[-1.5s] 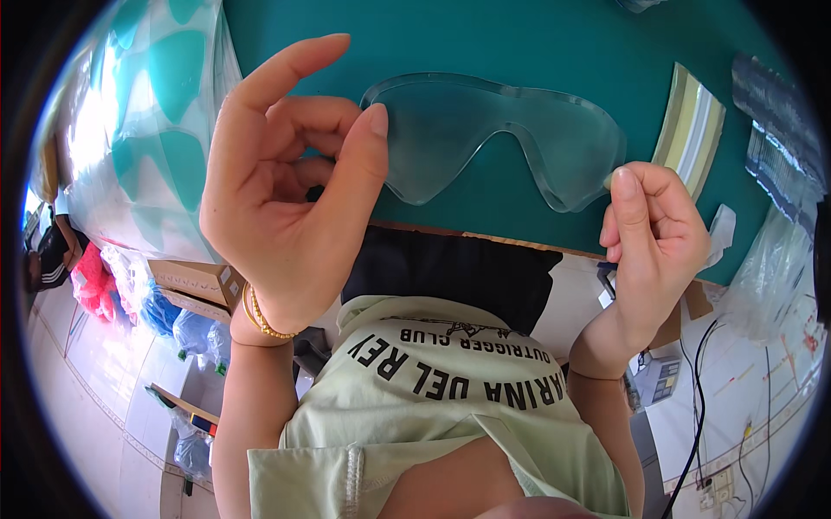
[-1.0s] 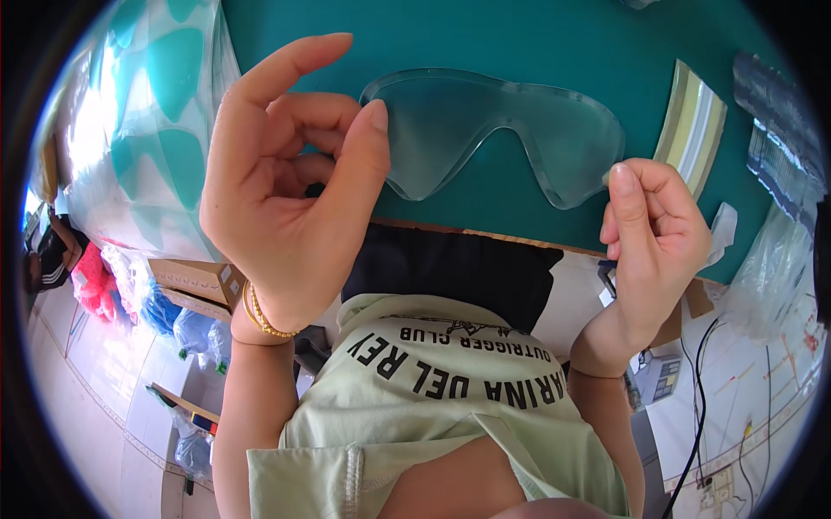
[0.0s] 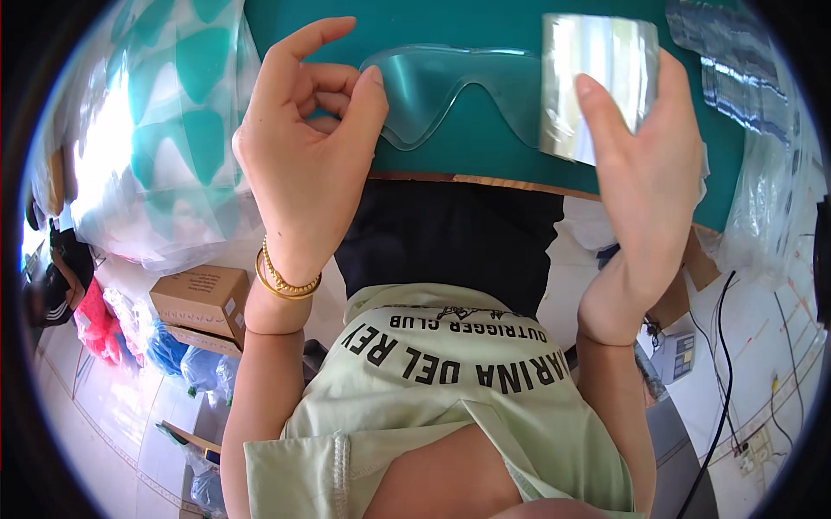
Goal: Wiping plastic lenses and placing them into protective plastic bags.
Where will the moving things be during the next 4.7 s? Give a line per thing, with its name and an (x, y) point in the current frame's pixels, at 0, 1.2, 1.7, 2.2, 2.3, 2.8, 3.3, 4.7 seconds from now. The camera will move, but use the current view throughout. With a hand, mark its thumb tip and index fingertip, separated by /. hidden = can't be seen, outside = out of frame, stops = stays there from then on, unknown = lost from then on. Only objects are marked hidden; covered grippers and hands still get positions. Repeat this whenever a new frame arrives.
clear goggle lens: (470, 67) (470, 67) (470, 67) (470, 67) (470, 67) (470, 67) (517, 16) hidden
clear goggle lens: hidden hidden hidden hidden hidden hidden (742, 49) (513, 67)
green-tinted protective film: (470, 65) (444, 70) (405, 82) (403, 83) (391, 89) (467, 75) (521, 17) hidden
shiny striped squeegee card: (597, 88) (559, 75) (487, 61) (485, 60) (458, 68) (608, 83) (644, 106) (644, 106)
small white wiping cloth: (702, 171) (702, 171) (702, 171) (702, 171) (702, 171) (702, 171) (702, 171) (377, 104)
left hand: (370, 79)/(349, 33) (370, 71)/(350, 32) (377, 68)/(318, 5) (372, 71)/(321, 12) (367, 78)/(321, 18) (324, 77)/(321, 30) (483, 23)/outside (403, 129)/(389, 37)
right hand: (582, 73)/(619, 51) (557, 52)/(574, 22) (496, 37)/(525, 16) (490, 36)/(516, 10) (459, 50)/(494, 23) (608, 58)/(602, 38) unknown

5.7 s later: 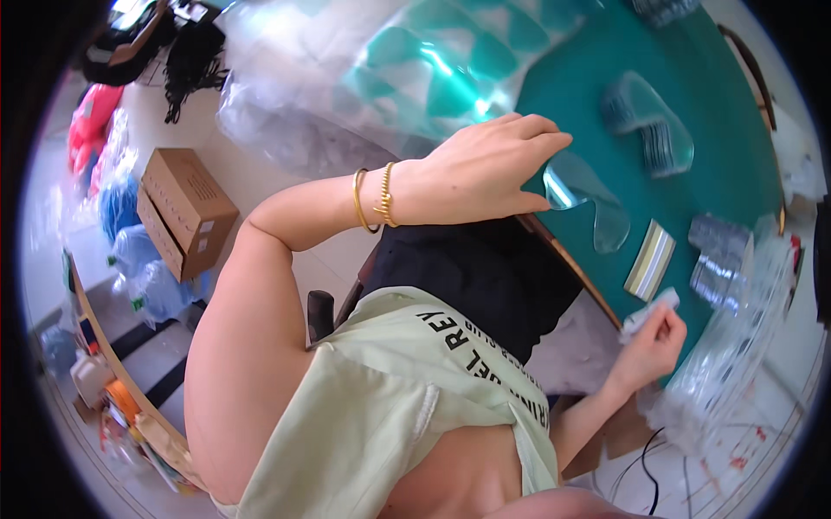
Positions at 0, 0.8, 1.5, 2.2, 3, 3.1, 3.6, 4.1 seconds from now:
green-tinted protective film: hidden hidden outside (652, 194) (596, 190) stops
small white wiping cloth: (649, 315) (666, 305) stops
clear backing sheet with green films: (441, 65) (445, 48) (446, 56) (399, 63) stops
left hand: (537, 194)/(555, 141) outside (403, 1)/outside (575, 157)/(566, 151) (565, 175)/(564, 161) (562, 172)/(564, 153) (558, 168)/(566, 135) (556, 169)/(565, 133)
right hand: (660, 303)/(661, 306) (506, 20)/(500, 3) outside (692, 251)/(699, 227) (632, 242)/(623, 246) (631, 241)/(620, 247) (628, 240)/(615, 248) (625, 240)/(613, 248)

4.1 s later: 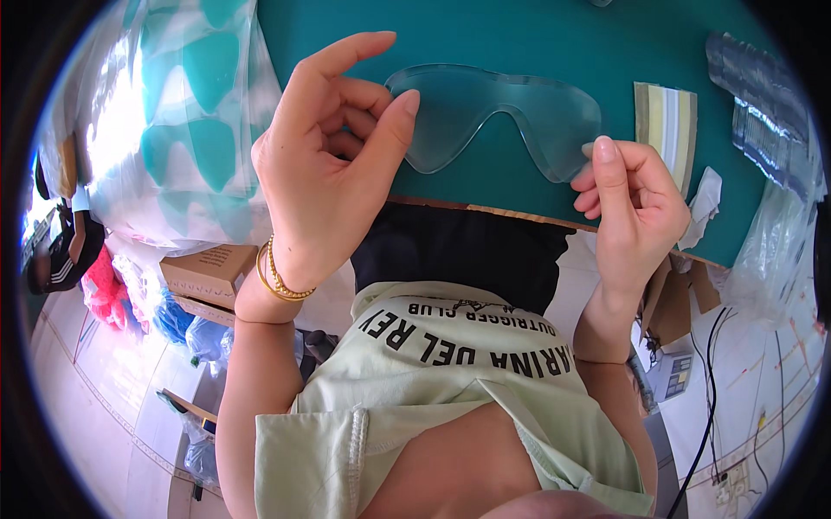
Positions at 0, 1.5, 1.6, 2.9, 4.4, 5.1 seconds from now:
green-tinted protective film: (500, 92) (502, 97) (499, 98) (449, 122) (442, 106) (455, 120)
shiny striped squeegee card: (666, 126) (692, 158) (690, 153) (539, 76) (626, 141) (626, 141)
left hand: (409, 102)/(383, 40) (401, 93)/(379, 32) (403, 93)/(382, 32) (410, 106)/(368, 16) (410, 110)/(380, 28) (416, 121)/(370, 39)
right hand: (602, 139)/(590, 152) (667, 159)/(695, 149) (670, 155)/(693, 146) (541, 73)/(572, 51) (484, 74)/(518, 36) (478, 91)/(483, 75)

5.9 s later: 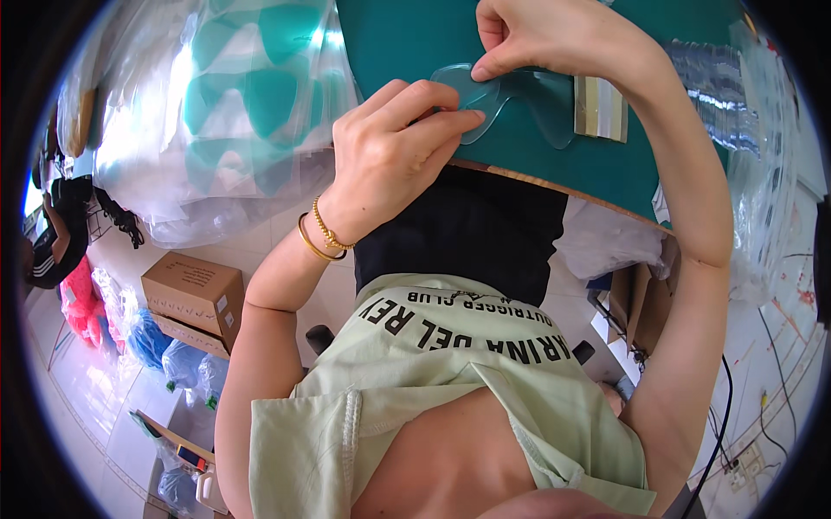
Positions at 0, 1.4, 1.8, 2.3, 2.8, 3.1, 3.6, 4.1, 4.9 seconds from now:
clear goggle lens: (512, 86) (512, 86) (512, 86) (512, 86) (512, 86) (509, 86) outside hidden hidden
clear goggle lens: hidden hidden hidden hidden hidden hidden (730, 80) (519, 67) (461, 86)
green-tinted protective film: (493, 88) (516, 85) (485, 92) (481, 93) (450, 99) (512, 88) outside hidden hidden
shiny striped squeegee card: (601, 109) (602, 90) (552, 109) (553, 91) (504, 93) (645, 141) stops
small white wiping cloth: (661, 205) (661, 205) (661, 205) (661, 205) (661, 205) (661, 205) (661, 205) (661, 205) (454, 96)
left hand: (453, 124)/(470, 120) (442, 93)/(449, 59) (444, 95)/(446, 57) (442, 94)/(445, 58) (390, 86)/(399, 52) (487, 93)/(479, 41) outside (523, 6)/outside (447, 131)/(446, 57)
right hand: (493, 72)/(523, 54) (595, 70)/(630, 65) (554, 77)/(562, 90) (549, 60)/(556, 65) (511, 71)/(533, 72) (681, 129)/(686, 134) (754, 106)/(756, 88) (584, 95)/(599, 67) (477, 91)/(480, 80)

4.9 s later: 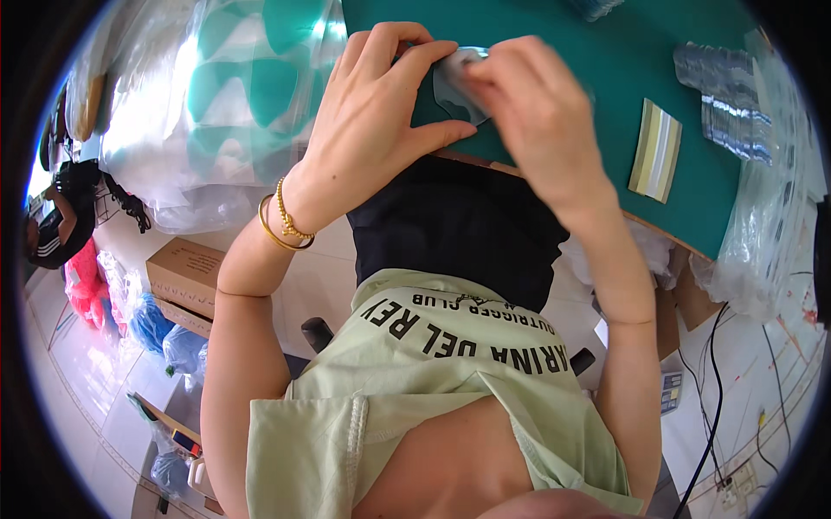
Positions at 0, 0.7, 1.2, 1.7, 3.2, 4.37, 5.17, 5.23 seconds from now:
clear goggle lens: (470, 78) (517, 76) (511, 73) stops
small white wiping cloth: (457, 80) (594, 114) (691, 195) stops
clear backing sheet with green films: (249, 84) (249, 84) (249, 84) (276, 16) (258, 74) stops
left hand: (454, 123)/(455, 47) (458, 113)/(445, 46) (221, 23)/(195, 10) outside unknown
right hand: (486, 82)/(489, 72) (594, 119)/(604, 126) (714, 165)/(719, 155) outside outside (599, 93)/(592, 102) stops

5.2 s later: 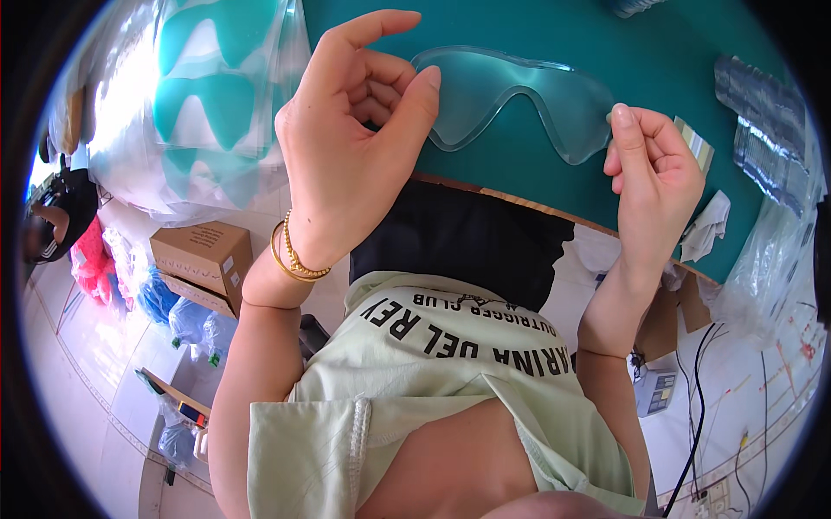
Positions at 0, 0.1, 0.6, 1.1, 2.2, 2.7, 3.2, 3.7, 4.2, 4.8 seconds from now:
clear goggle lens: (521, 79) (521, 79) (521, 79) (521, 79) (521, 79) (521, 79) (529, 77) outside hidden hidden
clear goggle lens: hidden hidden hidden hidden hidden hidden hidden (794, 133) (537, 80) (512, 85)
green-tinted protective film: (521, 74) (522, 74) (523, 77) (519, 75) (506, 77) (480, 81) (530, 81) outside hidden hidden
shiny striped squeegee card: (695, 145) (695, 145) (677, 172) (614, 118) (595, 82) (566, 66) (674, 138) (689, 164) stops
small white wiping cloth: (708, 226) (708, 226) (708, 226) (708, 226) (708, 226) (708, 226) (708, 226) (708, 226) (708, 226) (567, 122)
left hand: (424, 78)/(404, 23) (426, 78)/(406, 22) (428, 81)/(409, 22) (426, 76)/(409, 20) (418, 100)/(385, 20) (412, 101)/(388, 23) (478, 94)/(480, 28) unknown
right hand: (618, 108)/(608, 115) (618, 109)/(609, 116) (673, 167)/(705, 167) (618, 109)/(651, 99) (597, 55)/(613, 48) (565, 34)/(592, 30) (683, 125)/(690, 120) unknown

